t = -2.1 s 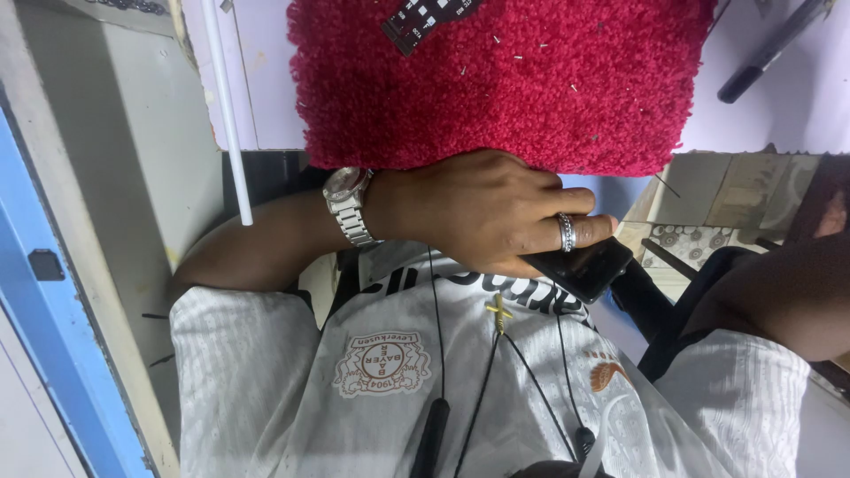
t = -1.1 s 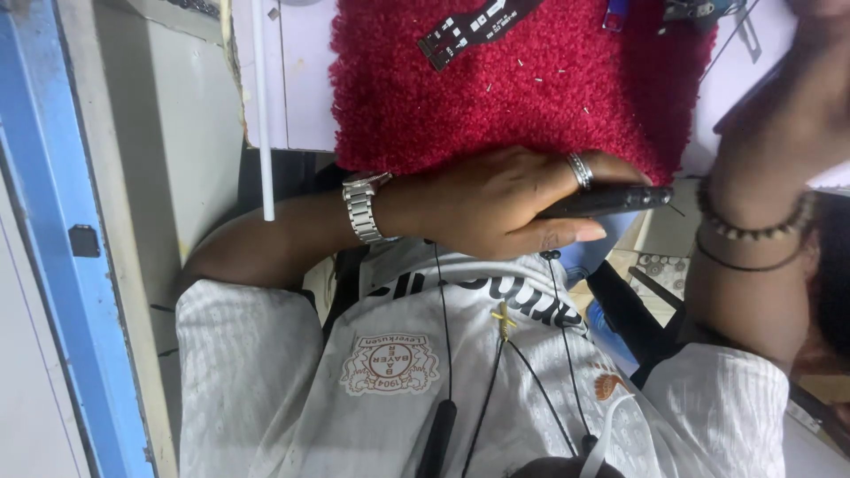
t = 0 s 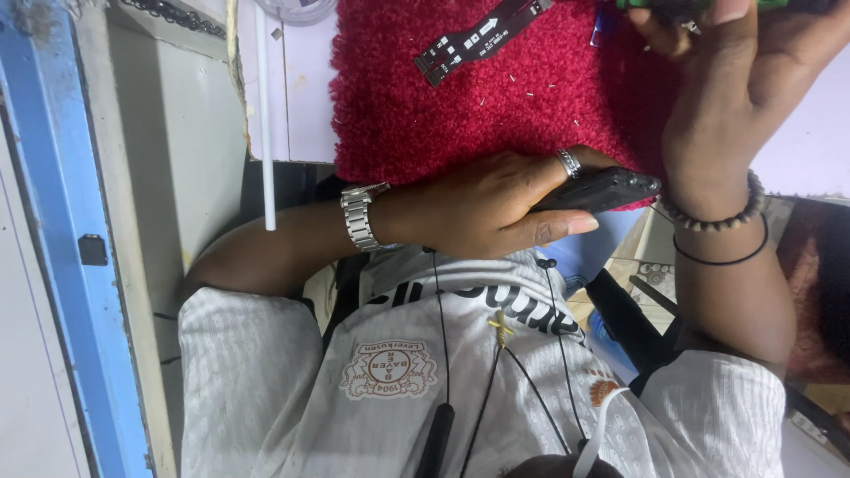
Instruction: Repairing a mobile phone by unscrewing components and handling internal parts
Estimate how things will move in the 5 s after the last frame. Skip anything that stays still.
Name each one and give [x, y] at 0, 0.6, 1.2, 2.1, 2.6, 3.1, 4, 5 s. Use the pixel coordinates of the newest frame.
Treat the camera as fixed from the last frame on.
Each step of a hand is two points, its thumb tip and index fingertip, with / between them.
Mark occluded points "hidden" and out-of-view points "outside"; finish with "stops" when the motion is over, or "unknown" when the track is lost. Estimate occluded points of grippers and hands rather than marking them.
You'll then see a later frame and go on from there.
black mobile phone: [598, 193] [563, 146] [560, 150] [557, 158] [549, 170] [550, 171] [550, 169] [560, 148]
green and black screwdriver: [730, 4] [814, 49] [753, 93] [759, 155] [735, 195] [736, 198] [725, 213] [711, 225]
orange phone battery: hidden [532, 204] [531, 204] [523, 203] [509, 209] [510, 209] [512, 208] [517, 215]
left hand: [586, 221]/[619, 172] [568, 154]/[602, 78] [570, 159]/[596, 92] [569, 153]/[602, 105] [553, 123]/[582, 130] [554, 127]/[588, 130] [558, 131]/[592, 124] [588, 169]/[596, 125]
right hand: outside outside/[839, 30] outside/[770, 62] [847, 206]/[753, 139] [786, 255]/outside [786, 257]/outside [796, 287]/outside [719, 236]/[697, 177]

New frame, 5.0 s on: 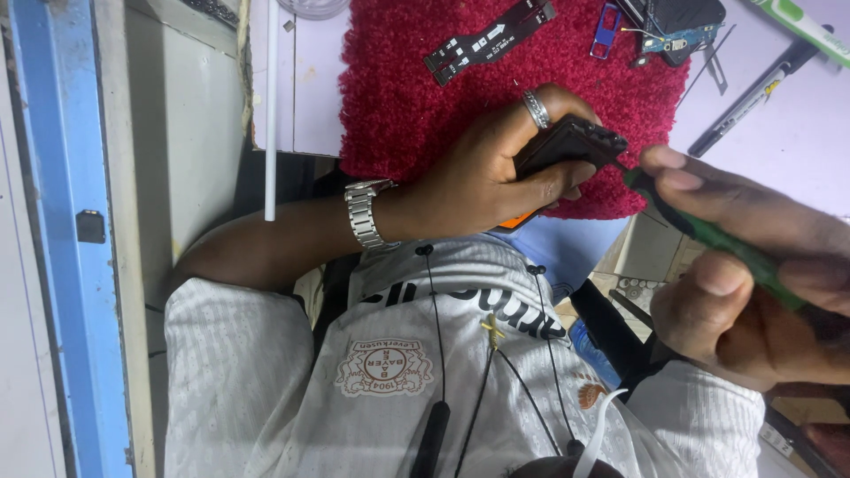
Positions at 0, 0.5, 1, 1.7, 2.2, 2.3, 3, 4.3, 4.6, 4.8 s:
black mobile phone: [560, 157] [563, 152] [562, 145] [562, 145] [568, 146] [563, 148] [559, 148] [523, 108] [521, 93] [521, 92]
green and black screwdriver: [704, 228] [671, 206] [641, 211] [658, 193] [710, 175] [664, 171] [664, 167] [585, 53] stops
orange phone battery: [518, 219] [518, 217] [517, 215] [517, 213] [529, 209] [532, 203] [532, 200] [523, 152] [523, 139] [528, 137]
black phone back cover: [688, 17] [688, 17] [688, 17] [688, 17] hidden hidden hidden hidden hidden [580, 122]
left hand: [586, 177]/[595, 136] [588, 167]/[597, 129] [589, 162]/[593, 121] [589, 161]/[592, 120] [593, 160]/[594, 121] [591, 152]/[593, 112] [590, 150]/[590, 116] [501, 57]/[552, 52] [469, 46]/[560, 56] [477, 44]/[502, 61]
right hand: [713, 237]/[690, 185] [727, 245]/[681, 168] [664, 266]/[699, 231] [663, 229]/[722, 230] [672, 193]/[790, 202] [636, 195]/[649, 196] [626, 201]/[707, 209] unknown

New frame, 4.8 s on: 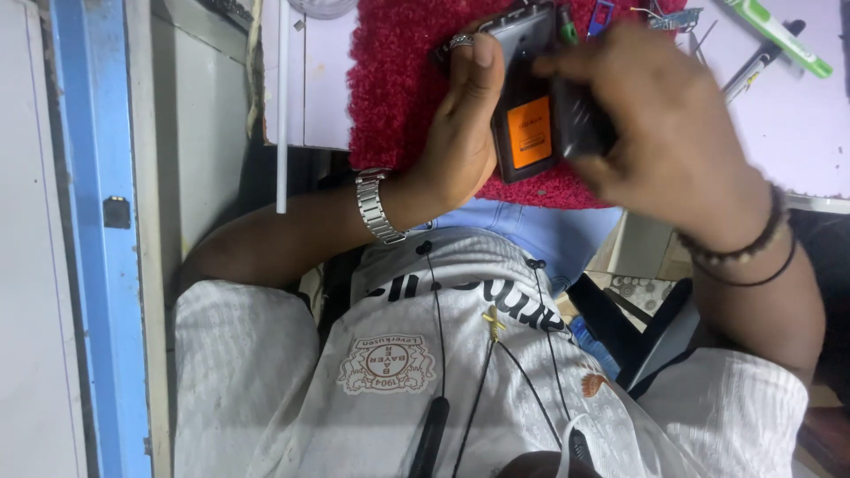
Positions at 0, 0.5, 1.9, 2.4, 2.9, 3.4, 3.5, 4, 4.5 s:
black mobile phone: [523, 90] [530, 80] [529, 102] [526, 105] [536, 109] [527, 82] [526, 82] [527, 94] [531, 105]
orange phone battery: [530, 133] [514, 136] outside outside stops
black phone back cover: [579, 117] [538, 161] hidden [643, 49] [545, 127] [537, 116] [536, 113] [666, 62] [628, 42]
left hand: [482, 47]/[504, 63] [495, 47]/[543, 55] [536, 67]/[547, 55] [532, 70]/[536, 57] [557, 118]/[553, 68] [546, 101]/[535, 42] [541, 95]/[533, 40] [534, 74]/[549, 49] [538, 85]/[549, 51]
right hand: [571, 126]/[549, 65] [527, 155]/[526, 116] outside [656, 10]/outside [547, 145]/[604, 89] [499, 170]/[573, 100] [505, 166]/[576, 99] [630, 94]/[717, 11] outside

